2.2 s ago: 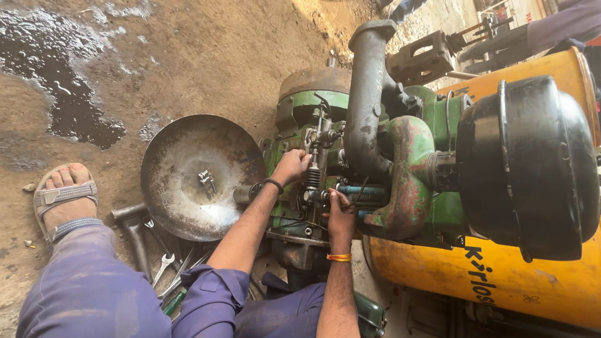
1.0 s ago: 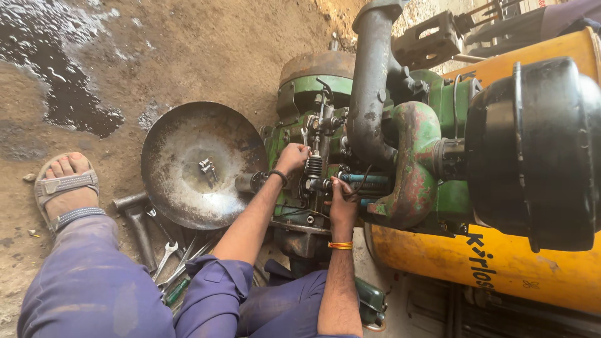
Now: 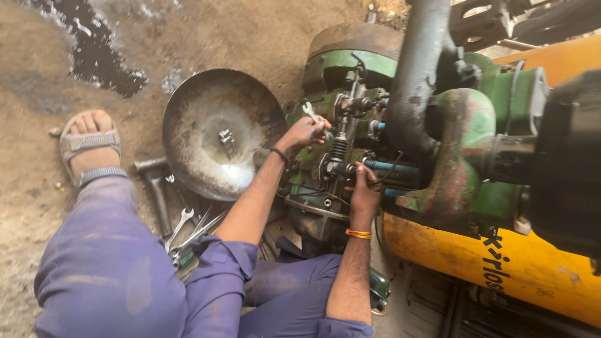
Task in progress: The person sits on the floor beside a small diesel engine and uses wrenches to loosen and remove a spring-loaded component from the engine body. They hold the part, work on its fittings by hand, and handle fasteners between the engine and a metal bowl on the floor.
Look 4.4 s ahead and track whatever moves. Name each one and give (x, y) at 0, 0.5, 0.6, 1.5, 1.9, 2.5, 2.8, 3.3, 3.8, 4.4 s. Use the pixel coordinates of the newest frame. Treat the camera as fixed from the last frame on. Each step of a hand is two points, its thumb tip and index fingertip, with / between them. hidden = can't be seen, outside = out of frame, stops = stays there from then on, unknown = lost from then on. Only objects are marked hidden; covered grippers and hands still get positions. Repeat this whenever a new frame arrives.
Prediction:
silver open-ended wrench: (317, 121) (333, 122) (334, 122) (319, 138) (308, 133) (335, 136) (335, 134) (336, 125) (309, 161) (333, 148)
left hand: (327, 119)/(332, 126) (337, 129)/(335, 136) (338, 132)/(334, 137) (320, 117)/(321, 133) (298, 121)/(307, 124) (339, 103)/(341, 117) (341, 102)/(342, 119) (341, 116)/(343, 133) (313, 150)/(323, 154) (333, 159)/(335, 155)

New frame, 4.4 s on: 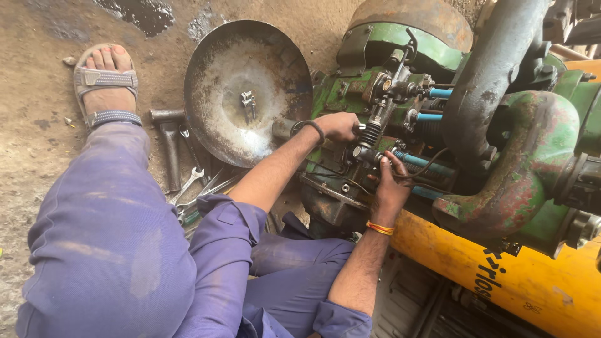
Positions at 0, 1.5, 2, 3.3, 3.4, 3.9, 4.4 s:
silver open-ended wrench: (357, 129) (323, 118) (308, 120) stops
left hand: (356, 140)/(357, 136) (332, 122)/(333, 116) (316, 124)/(320, 114) (314, 128)/(314, 130) (314, 132)/(321, 132) (317, 131)/(319, 115) (314, 134)/(320, 113)
right hand: (384, 158)/(386, 151) (351, 130)/(352, 129) (343, 126)/(342, 128) (345, 131)/(335, 138) (347, 131)/(340, 137) (344, 132)/(340, 136) (340, 134)/(339, 135)

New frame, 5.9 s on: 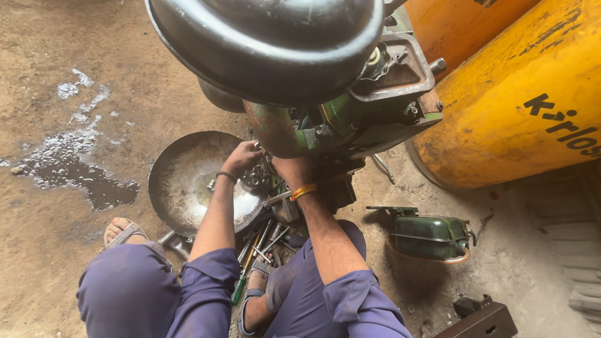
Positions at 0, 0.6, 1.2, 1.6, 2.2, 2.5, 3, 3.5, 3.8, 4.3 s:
silver open-ended wrench: (257, 147) (259, 144) (263, 148) (270, 180) (273, 180) (273, 175) (248, 196) (257, 180) (260, 180) (263, 182)
left hand: (267, 151)/(270, 150) (271, 152)/(272, 153) (274, 150)/(278, 144) (277, 174)/(273, 165) (282, 178)/(275, 163) (279, 178)/(273, 165) (241, 188)/(238, 188) (246, 191)/(248, 183) (253, 190)/(254, 185) (259, 194)/(259, 193)
right hand: (277, 148)/(282, 146) (284, 155)/(289, 145) (282, 152)/(292, 141) (283, 147)/(292, 138) (279, 144)/(293, 144) (278, 144)/(293, 144) (274, 145)/(282, 138) (276, 148)/(282, 142) stops

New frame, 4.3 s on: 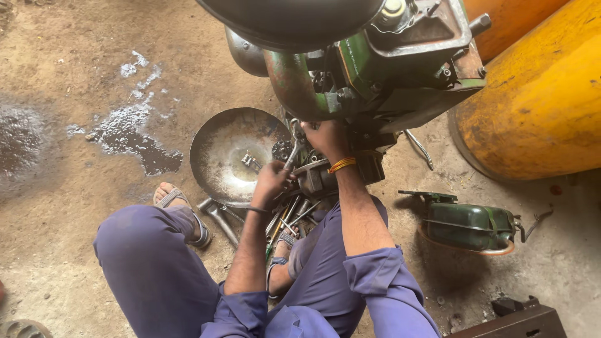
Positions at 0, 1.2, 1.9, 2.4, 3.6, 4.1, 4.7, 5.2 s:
silver open-ended wrench: (292, 157) (292, 155) (301, 158) (274, 148) (265, 152) (271, 156) (304, 153) (345, 163)
left hand: (288, 169)/(288, 168) (284, 157)/(285, 155) (297, 169)/(295, 170) (269, 144)/(267, 150) (257, 149)/(259, 153) (269, 157)/(266, 160) (293, 167)/(292, 170) (338, 181)/(346, 175)
right hand: (303, 123)/(308, 116) (308, 121)/(316, 117) (304, 126)/(310, 116) (298, 123)/(305, 125) (288, 128)/(297, 133) (301, 137)/(309, 139) (319, 131)/(327, 125) (352, 132)/(351, 136)

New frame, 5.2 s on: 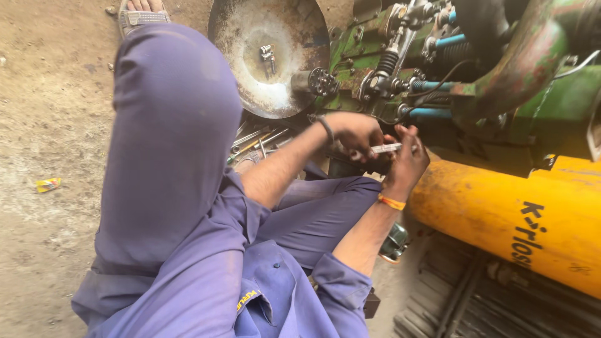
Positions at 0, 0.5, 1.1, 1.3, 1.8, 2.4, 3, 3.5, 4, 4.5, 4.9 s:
silver open-ended wrench: (383, 148) (447, 71) (409, 33) (399, 23) outside outside (358, 0) (354, 2) (354, 3) stops
left hand: (369, 160)/(375, 158) (425, 82)/(420, 76) (373, 34)/(374, 25) (380, 13)/(373, 2) outside outside outside outside outside outside outside
right hand: (414, 130)/(402, 129) (359, 102)/(373, 96) (356, 96)/(358, 103) (357, 95)/(357, 103) (353, 92)/(355, 103) (358, 97)/(356, 100) (353, 99)/(352, 99) (351, 91)/(346, 98) stops

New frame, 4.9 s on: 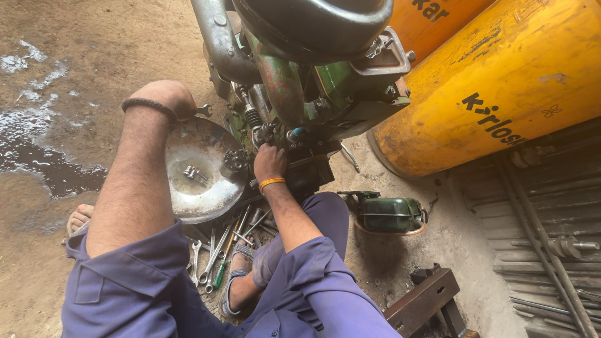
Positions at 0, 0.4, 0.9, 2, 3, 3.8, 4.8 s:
left hand: (185, 109)/(179, 113) (185, 110)/(178, 113) (184, 110)/(180, 114) (181, 115)/(178, 120) (186, 114)/(184, 114) (197, 128)/(189, 131) (251, 141)/(249, 138)
right hand: (265, 150)/(265, 153) (264, 151)/(265, 153) (263, 150)/(264, 153) (265, 149)/(264, 151) (230, 177)/(234, 176) (225, 151)/(233, 131) (280, 123)/(277, 133)

